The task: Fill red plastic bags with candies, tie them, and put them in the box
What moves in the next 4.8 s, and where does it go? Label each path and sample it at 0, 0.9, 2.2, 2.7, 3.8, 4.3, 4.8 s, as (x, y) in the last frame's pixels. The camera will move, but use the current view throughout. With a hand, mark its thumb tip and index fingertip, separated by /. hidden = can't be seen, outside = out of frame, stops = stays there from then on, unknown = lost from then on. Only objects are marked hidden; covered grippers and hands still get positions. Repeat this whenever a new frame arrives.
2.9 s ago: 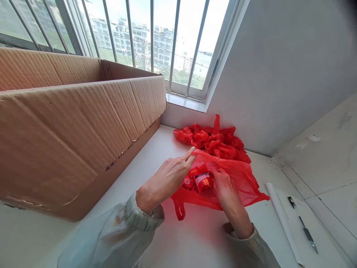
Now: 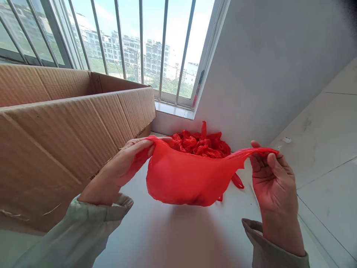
red plastic bag of candies: (189, 177) (189, 195) (186, 194) (183, 192) (182, 187) (187, 193) (179, 191)
left hand: (158, 140)/(154, 154) (167, 179)/(177, 148) (175, 152)/(167, 162) (172, 152)/(167, 157) (197, 182)/(190, 187) (192, 164)/(194, 181) unknown
right hand: (265, 154)/(266, 154) (240, 156)/(244, 153) (243, 158)/(235, 151) (213, 180)/(221, 182) (191, 175)/(181, 173) (200, 163)/(201, 163) (188, 185)/(184, 185)

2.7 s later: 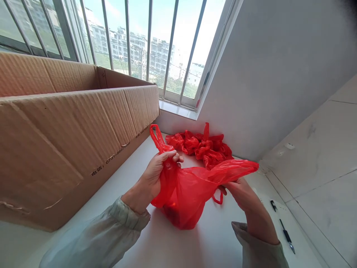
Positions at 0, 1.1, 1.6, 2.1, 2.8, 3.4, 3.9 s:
red plastic bag of candies: (186, 194) (184, 188) (189, 195) (181, 192) (189, 196) (186, 189) (190, 176)
left hand: (176, 152)/(172, 157) (201, 184)/(193, 188) (196, 165)/(197, 182) unknown
right hand: (216, 183)/(224, 185) (194, 177)/(184, 174) (203, 165)/(204, 165) (191, 186)/(187, 187) (192, 176)/(184, 167) (199, 170)/(193, 167) (223, 169)/(217, 166)

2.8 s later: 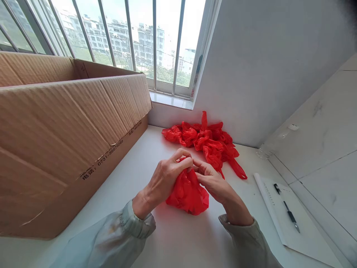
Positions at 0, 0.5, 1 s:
red plastic bag of candies: (187, 192) (184, 185) (188, 170)
left hand: (185, 168)/(185, 176) (187, 157)/(181, 170) (168, 154)/(160, 167)
right hand: (189, 171)/(181, 161) (197, 163)/(190, 160) (223, 159)/(217, 156)

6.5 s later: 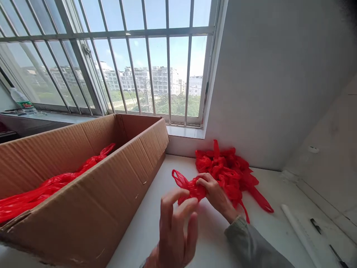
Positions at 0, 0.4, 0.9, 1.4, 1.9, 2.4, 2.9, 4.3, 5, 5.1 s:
red plastic bag of candies: (191, 189) (200, 219) (203, 222) (207, 198) (211, 217) (211, 206) (209, 211) (206, 217) (208, 207) (210, 207)
left hand: (192, 214)/(194, 199) (194, 200)/(204, 204) (198, 212)/(202, 214) (192, 189)/(188, 193) (204, 208)/(212, 202) (192, 188)/(191, 189) (206, 207)/(202, 207) (195, 207)/(188, 204) (184, 193)/(201, 172) (188, 196)/(205, 174)
right hand: (201, 185)/(195, 187) (218, 223)/(205, 219) (212, 214)/(212, 211) (235, 196)/(232, 198) (218, 206)/(216, 196) (248, 193)/(243, 190) (222, 209)/(222, 208) (211, 246)/(219, 231) (225, 248)/(224, 226) (224, 254)/(220, 229)

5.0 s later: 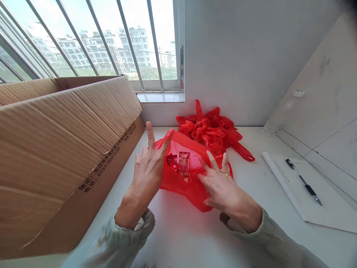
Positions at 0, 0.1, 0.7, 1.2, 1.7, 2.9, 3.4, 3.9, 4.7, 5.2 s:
red plastic bag of candies: (185, 170) (187, 170) (186, 174) (187, 183) (192, 180) (198, 178) (198, 178) (196, 175) (194, 174) (192, 173)
left hand: (152, 159)/(172, 135) (158, 162)/(176, 135) (155, 165)/(169, 147) (160, 167)/(178, 145) (161, 170)/(176, 148) (165, 168)/(181, 146) (166, 170)/(182, 147) (162, 169)/(177, 145) unknown
right hand: (202, 202)/(202, 184) (201, 207)/(198, 187) (184, 205)/(173, 202) (192, 183)/(183, 186) (196, 182)/(187, 175) (194, 171)/(194, 170) (187, 168)/(182, 173) (191, 166)/(186, 166) unknown

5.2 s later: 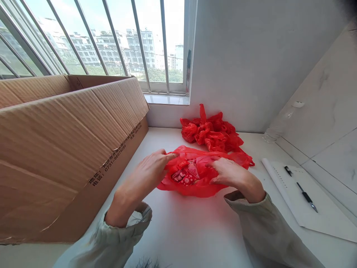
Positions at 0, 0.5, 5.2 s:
red plastic bag of candies: (196, 173) (192, 166) (189, 188)
left hand: (170, 163)/(177, 167) (167, 154)/(171, 148) (194, 151)/(196, 158)

